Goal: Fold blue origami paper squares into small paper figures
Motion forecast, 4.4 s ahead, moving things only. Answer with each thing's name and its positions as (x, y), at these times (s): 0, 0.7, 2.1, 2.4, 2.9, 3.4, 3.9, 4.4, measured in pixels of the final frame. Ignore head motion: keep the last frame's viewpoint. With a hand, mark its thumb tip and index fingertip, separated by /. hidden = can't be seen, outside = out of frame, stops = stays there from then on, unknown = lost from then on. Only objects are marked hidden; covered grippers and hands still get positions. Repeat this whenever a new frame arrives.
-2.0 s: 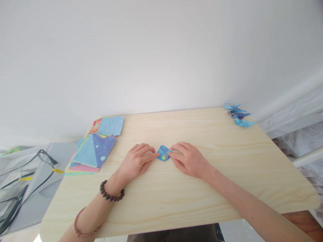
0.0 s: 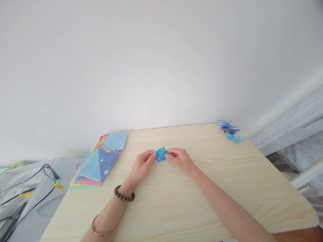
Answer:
blue patterned origami paper: (161, 155) (161, 160) (162, 161) (162, 161) (162, 158) stops
left hand: (156, 156)/(160, 155) (154, 162)/(161, 159) (156, 166)/(161, 162) (157, 165)/(161, 162) (158, 165)/(161, 161) (156, 162)/(161, 159) (157, 159)/(158, 159) (157, 158)/(157, 160)
right hand: (167, 156)/(165, 157) (169, 159)/(162, 158) (167, 168)/(163, 163) (168, 166)/(164, 160) (168, 162)/(165, 161) (167, 161)/(165, 161) (167, 157)/(166, 157) (166, 155)/(167, 156)

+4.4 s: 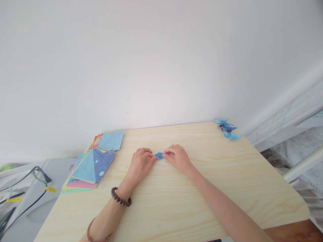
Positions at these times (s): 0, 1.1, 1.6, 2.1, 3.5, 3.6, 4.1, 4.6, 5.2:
left hand: (155, 158)/(155, 159) (155, 159)/(153, 161) (154, 160)/(152, 162) (154, 160)/(151, 156) (152, 163)/(162, 160) (152, 163)/(162, 159) (150, 165)/(160, 160) (152, 164)/(161, 159) (150, 166)/(158, 162)

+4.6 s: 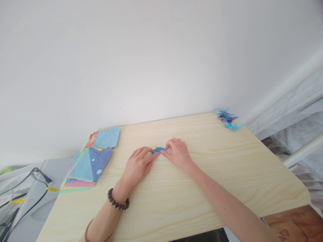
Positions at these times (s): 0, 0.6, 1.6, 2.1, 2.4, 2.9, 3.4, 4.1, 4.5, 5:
left hand: (150, 160)/(160, 154) (149, 161)/(157, 157) (154, 153)/(155, 147) (155, 153)/(153, 142) (155, 153)/(155, 142) (154, 154)/(156, 143) (153, 152)/(155, 143) (155, 155)/(155, 148) (155, 155)/(156, 153) (157, 158)/(156, 156)
right hand: (163, 151)/(168, 149) (167, 149)/(167, 146) (159, 151)/(161, 142) (158, 153)/(158, 145) (158, 153)/(157, 145) (161, 152)/(157, 145) (163, 152)/(155, 146) (161, 152)/(158, 150) (159, 155)/(158, 154) (160, 153)/(160, 150)

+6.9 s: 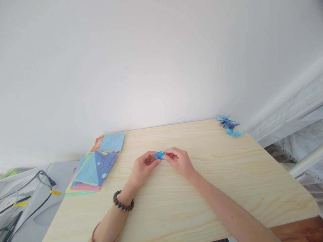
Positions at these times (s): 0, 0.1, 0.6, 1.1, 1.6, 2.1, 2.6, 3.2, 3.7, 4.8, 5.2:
left hand: (160, 161)/(160, 155) (161, 161)/(161, 156) (160, 162)/(161, 158) (160, 159)/(162, 159) (159, 161)/(158, 166) (158, 159)/(160, 156) (158, 159)/(160, 157) (160, 160)/(159, 158) (160, 161)/(161, 162) (158, 159)/(159, 160) (155, 158)/(157, 157)
right hand: (165, 157)/(164, 155) (166, 156)/(164, 154) (165, 158)/(164, 157) (165, 156)/(165, 156) (165, 158)/(166, 161) (166, 159)/(165, 160) (165, 158)/(163, 158) (164, 158)/(167, 165) (165, 159)/(168, 165) (165, 160)/(163, 160) (166, 158)/(164, 158)

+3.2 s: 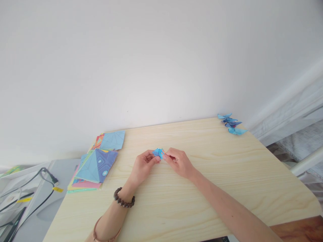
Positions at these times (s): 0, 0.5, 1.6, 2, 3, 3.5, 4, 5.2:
left hand: (160, 158)/(160, 156) (161, 159)/(161, 160) (158, 157)/(160, 158) (156, 156)/(157, 155) (148, 150)/(148, 151) (153, 155)/(155, 151) (152, 155)/(151, 154) (156, 157)/(155, 152)
right hand: (165, 157)/(168, 163) (165, 157)/(169, 163) (165, 158)/(164, 158) (167, 156)/(165, 156) (169, 153)/(168, 152) (167, 157)/(165, 153) (168, 155)/(168, 153) (167, 155)/(167, 154)

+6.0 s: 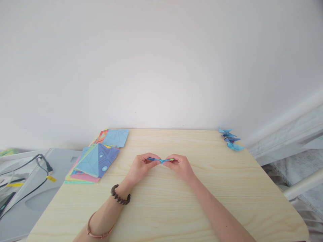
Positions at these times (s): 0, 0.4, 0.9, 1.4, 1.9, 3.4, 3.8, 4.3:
left hand: (159, 162)/(159, 161) (160, 165)/(161, 162) (160, 163)/(160, 160) (161, 165)/(159, 157) (161, 166)/(158, 163) (159, 165)/(159, 166) (155, 165)/(156, 165) (157, 168)/(156, 169)
right hand: (165, 164)/(165, 163) (168, 162)/(167, 161) (167, 162)/(167, 159) (164, 167)/(164, 167) (167, 169)/(169, 175) (166, 166)/(164, 168) (169, 164)/(168, 166) (164, 170)/(163, 167)

